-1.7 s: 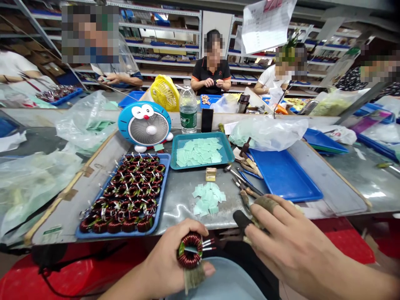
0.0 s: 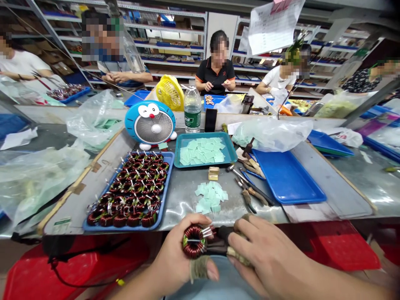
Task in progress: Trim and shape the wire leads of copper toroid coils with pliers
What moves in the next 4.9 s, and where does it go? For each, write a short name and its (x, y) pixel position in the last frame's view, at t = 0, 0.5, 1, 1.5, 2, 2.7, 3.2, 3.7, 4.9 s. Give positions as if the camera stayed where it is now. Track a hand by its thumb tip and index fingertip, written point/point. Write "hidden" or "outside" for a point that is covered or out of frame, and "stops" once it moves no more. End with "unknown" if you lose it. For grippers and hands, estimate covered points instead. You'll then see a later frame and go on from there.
copper toroid coil: (194, 242) (181, 227) (192, 245) (194, 259) (187, 239) (195, 256) (191, 240) (194, 241) (195, 241)
pliers with cream taped handles: (230, 250) (241, 243) (231, 247) (248, 265) (239, 244) (252, 266) (234, 247) (232, 247) (241, 248)
left hand: (223, 286)/(209, 226) (193, 253)/(188, 211) (211, 295)/(205, 237) (214, 287)/(205, 249) (206, 292)/(197, 233) (215, 284)/(204, 247) outside/(205, 232) (210, 299)/(204, 236) (219, 277)/(205, 236)
right hand: (232, 252)/(234, 255) (246, 241)/(249, 246) (234, 254)/(232, 249) (252, 263)/(252, 262) (246, 252)/(242, 251) (260, 270)/(253, 263) (238, 253)/(236, 255) (236, 252)/(235, 253) (247, 249)/(247, 253)

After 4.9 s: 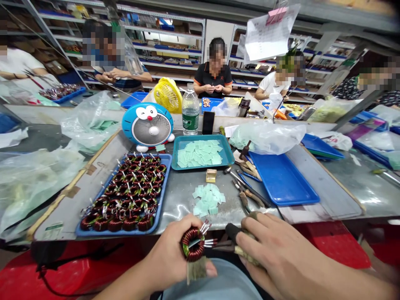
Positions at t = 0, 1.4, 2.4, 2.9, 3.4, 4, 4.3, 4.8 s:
copper toroid coil: (193, 244) (195, 211) (201, 211) (203, 215) stops
pliers with cream taped handles: (239, 249) (252, 178) stops
pliers with dark brown taped handles: (248, 198) (248, 198) (240, 230) (236, 232) (239, 229) (242, 225) (240, 228) (240, 224)
left hand: (217, 280)/(203, 239) (207, 215)/(196, 199) (217, 221)/(207, 205) (218, 225)/(212, 207) (222, 224)/(215, 207) (224, 226)/(215, 211) (223, 227)/(213, 215) (220, 221)/(211, 215)
right hand: (245, 250)/(245, 255) (253, 179)/(256, 176) (236, 250)/(229, 231) (229, 250)/(223, 226) (236, 244)/(229, 232) (244, 240)/(236, 232) (243, 234)/(232, 224) (239, 234)/(232, 227)

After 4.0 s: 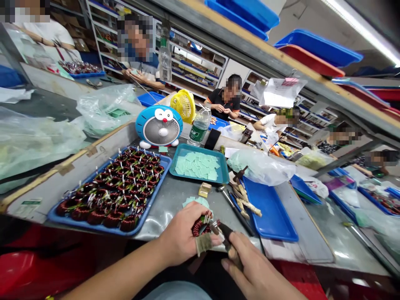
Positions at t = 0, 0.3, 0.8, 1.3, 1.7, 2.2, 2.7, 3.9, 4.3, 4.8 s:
copper toroid coil: (201, 227) (201, 225) (199, 226) (199, 236) (199, 251) (193, 238) (194, 246) (187, 246) (186, 254) (185, 262)
pliers with dark brown taped handles: (232, 246) (231, 247) (230, 244) (229, 254) (233, 268) (222, 260) (225, 268) (236, 267) (238, 271) (237, 273)
left hand: (221, 240)/(212, 225) (222, 240)/(211, 227) (216, 235)/(206, 228) (214, 245)/(203, 234) (217, 260)/(210, 251) (212, 252)/(198, 240) (216, 261)/(200, 249) (200, 270)/(195, 245) (197, 277)/(195, 253) (195, 295)/(192, 264)
right hand: (230, 263)/(225, 252) (232, 255)/(224, 241) (227, 255)/(222, 246) (222, 267)/(219, 252) (222, 286)/(214, 274) (211, 281)/(208, 267) (215, 286)/(212, 275) (233, 289)/(232, 280) (236, 292)/(234, 284) (242, 285)/(237, 282)

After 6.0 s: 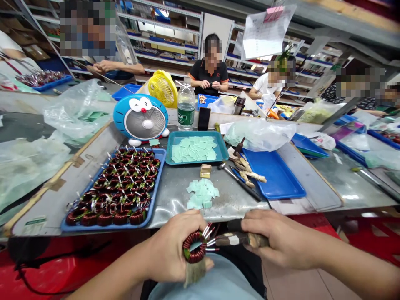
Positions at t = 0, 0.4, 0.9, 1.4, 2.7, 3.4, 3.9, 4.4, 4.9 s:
copper toroid coil: (194, 247) (189, 228) (195, 237) (196, 229) (197, 231) (192, 231) (193, 239) (195, 240) (195, 242)
pliers with dark brown taped handles: (248, 239) (237, 241) (237, 245) (239, 245) (240, 238) (241, 239) (243, 245) (242, 241) (243, 240)
left hand: (212, 270)/(203, 248) (208, 240)/(198, 226) (213, 243)/(205, 233) (214, 247)/(202, 223) (216, 262)/(207, 230) (208, 247)/(200, 229) (215, 262)/(204, 240) (213, 283)/(206, 236) (211, 288)/(206, 241)
right hand: (253, 245)/(253, 245) (235, 254)/(237, 249) (231, 259)/(244, 257) (237, 263)/(232, 248) (242, 263)/(240, 252) (241, 253)/(237, 246) (242, 266)/(240, 260) (246, 264)/(241, 251) (249, 262)/(247, 248)

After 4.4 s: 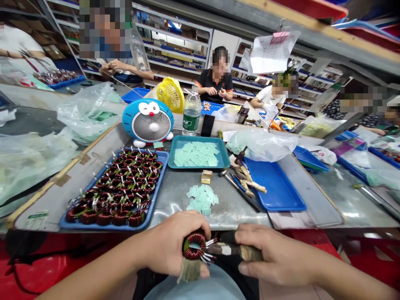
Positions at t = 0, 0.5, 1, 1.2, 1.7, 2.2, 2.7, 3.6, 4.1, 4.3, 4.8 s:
copper toroid coil: (194, 246) (195, 249) (194, 249) (194, 247) (192, 249) (193, 248) (193, 248) (193, 250) (195, 262) (192, 260) (191, 246)
pliers with dark brown taped handles: (241, 252) (242, 250) (242, 253) (241, 256) (240, 257) (239, 254) (240, 257) (242, 245) (245, 248) (242, 245) (240, 241)
left hand: (211, 292)/(206, 243) (209, 297)/(205, 248) (213, 297)/(206, 252) (214, 271)/(205, 254) (213, 268)/(205, 255) (213, 271)/(204, 252) (212, 258)/(203, 252) (209, 283)/(202, 250) outside/(202, 265) outside/(199, 263) (209, 278)/(197, 248)
right hand: (244, 276)/(240, 261) (247, 274)/(246, 259) (246, 276)/(241, 266) (245, 277)/(242, 267) (248, 269)/(242, 267) (244, 268)/(243, 266) (250, 267)/(240, 262) (245, 255)/(248, 255) (249, 247)/(247, 249) (245, 247)/(242, 248) (243, 241)/(240, 241)

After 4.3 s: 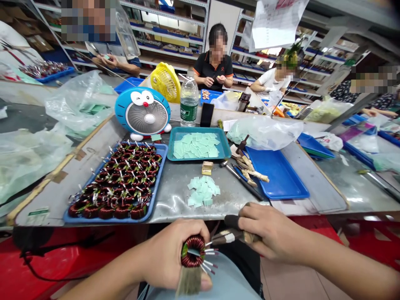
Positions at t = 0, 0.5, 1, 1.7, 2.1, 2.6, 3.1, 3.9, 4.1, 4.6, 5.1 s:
copper toroid coil: (193, 251) (192, 238) (199, 248) (194, 232) (195, 231) (194, 229) (198, 221) (190, 215) (191, 210) (178, 209) (180, 207)
pliers with dark brown taped handles: (244, 235) (242, 231) (245, 239) (242, 239) (241, 239) (241, 239) (235, 229) (239, 221) (227, 220) (225, 216) (232, 210)
left hand: (210, 296)/(200, 254) (210, 269)/(199, 239) (220, 284)/(207, 250) (217, 268)/(203, 230) (218, 261)/(204, 230) (218, 253)/(205, 226) (220, 251)/(209, 216) (207, 232)/(198, 207) (207, 223)/(196, 198) (162, 200)/(193, 206) (168, 192)/(197, 207)
right hand: (247, 237)/(244, 237) (246, 231)/(242, 231) (250, 239)/(247, 242) (239, 256)/(237, 246) (239, 258)/(241, 249) (238, 254)/(235, 245) (232, 249)/(230, 238) (232, 231)/(226, 214) (222, 232)/(217, 212) (222, 225)/(217, 207) (224, 213)/(220, 208)

